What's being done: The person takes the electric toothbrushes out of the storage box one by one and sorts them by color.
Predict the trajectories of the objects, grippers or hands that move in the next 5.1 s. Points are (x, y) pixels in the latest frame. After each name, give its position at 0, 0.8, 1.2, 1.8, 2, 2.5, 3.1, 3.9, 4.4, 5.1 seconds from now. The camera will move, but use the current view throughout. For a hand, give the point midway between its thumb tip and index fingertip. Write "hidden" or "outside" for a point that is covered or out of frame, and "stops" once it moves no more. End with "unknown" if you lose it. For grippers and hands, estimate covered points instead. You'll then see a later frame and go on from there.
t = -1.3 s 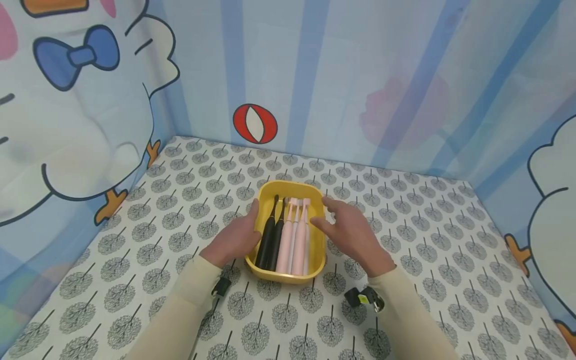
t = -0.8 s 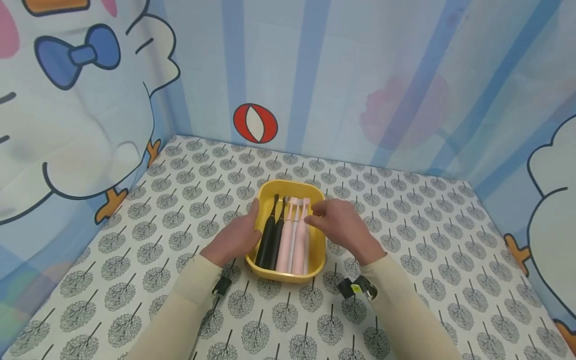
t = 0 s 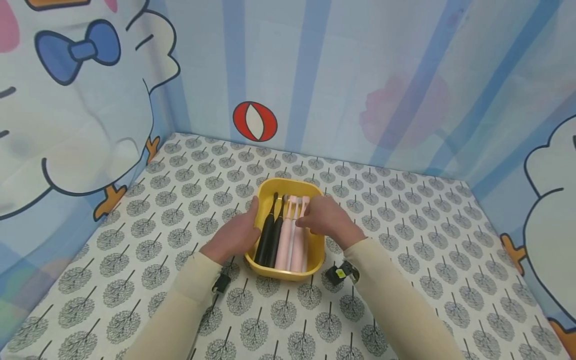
pink electric toothbrush: (300, 238) (299, 240) (298, 240) (300, 240) (300, 239) (302, 231) (306, 210) (318, 199) (329, 191) (353, 184)
right hand: (302, 223) (298, 230) (296, 233) (298, 230) (299, 229) (300, 222) (301, 205) (313, 199) (323, 192) (344, 186)

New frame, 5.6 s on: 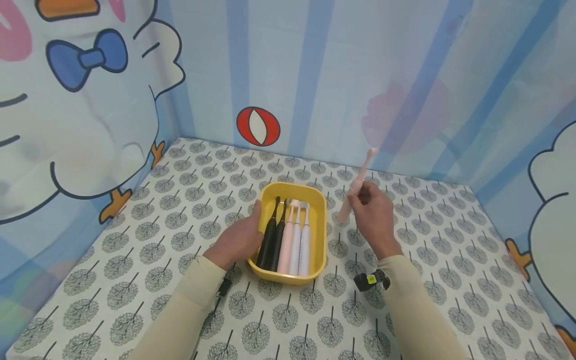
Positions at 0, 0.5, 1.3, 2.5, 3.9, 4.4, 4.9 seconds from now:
right hand: (346, 190) (345, 190) (343, 193) (353, 194) (320, 193) (304, 196) (294, 206)

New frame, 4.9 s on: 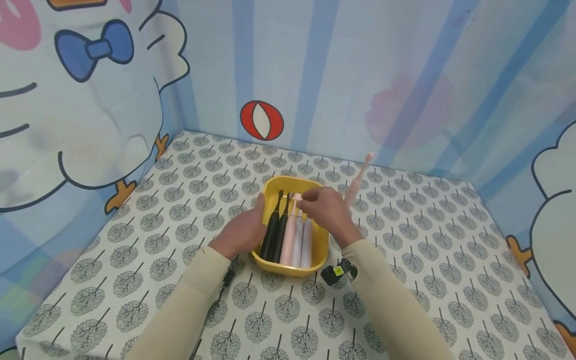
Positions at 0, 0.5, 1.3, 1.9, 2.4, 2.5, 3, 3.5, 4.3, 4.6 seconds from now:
pink electric toothbrush: (290, 231) (290, 231) (290, 231) (289, 234) (290, 234) (290, 234) (291, 233) (290, 230) (293, 223) (297, 218)
right hand: (297, 200) (291, 214) (290, 220) (287, 222) (289, 223) (289, 223) (288, 220) (288, 217) (291, 212) (297, 203)

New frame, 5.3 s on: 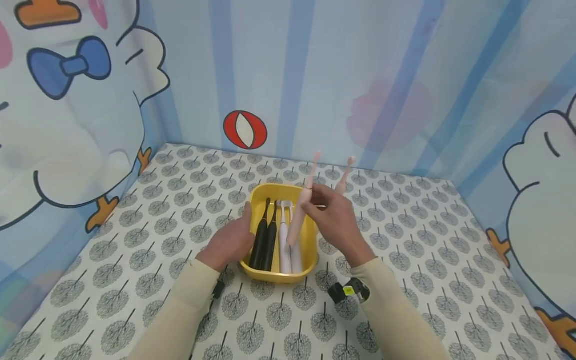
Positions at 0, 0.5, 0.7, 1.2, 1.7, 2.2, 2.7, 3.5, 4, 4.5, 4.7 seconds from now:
pink electric toothbrush: (302, 204) (318, 197) (327, 196) (347, 192) (361, 193) (368, 191) (364, 192) (349, 199) (343, 202) stops
right hand: (301, 195) (316, 192) (324, 190) (341, 187) (354, 190) (359, 189) (357, 189) (343, 195) (337, 199) stops

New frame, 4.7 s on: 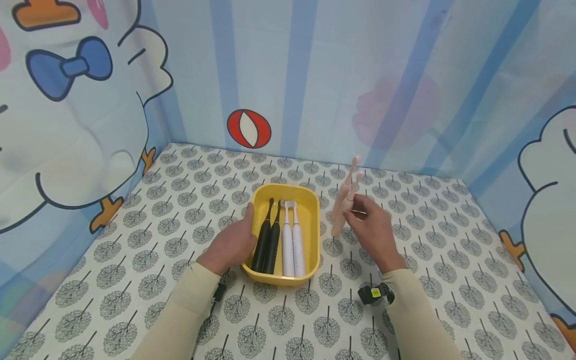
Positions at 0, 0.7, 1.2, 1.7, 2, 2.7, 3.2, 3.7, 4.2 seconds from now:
right hand: (340, 203) (361, 201) (340, 195) (321, 189) (310, 187) (298, 208) (301, 215) (297, 223) (298, 228)

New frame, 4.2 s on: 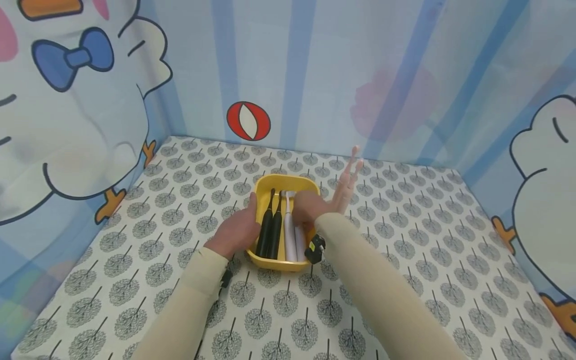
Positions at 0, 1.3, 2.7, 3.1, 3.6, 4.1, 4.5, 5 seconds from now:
white electric toothbrush: (299, 229) (298, 224) (300, 210) (304, 207) (317, 199) (343, 193) (368, 192) (380, 185)
right hand: (299, 218) (298, 214) (299, 202) (302, 202) (317, 195) (339, 189) (364, 189) (374, 181)

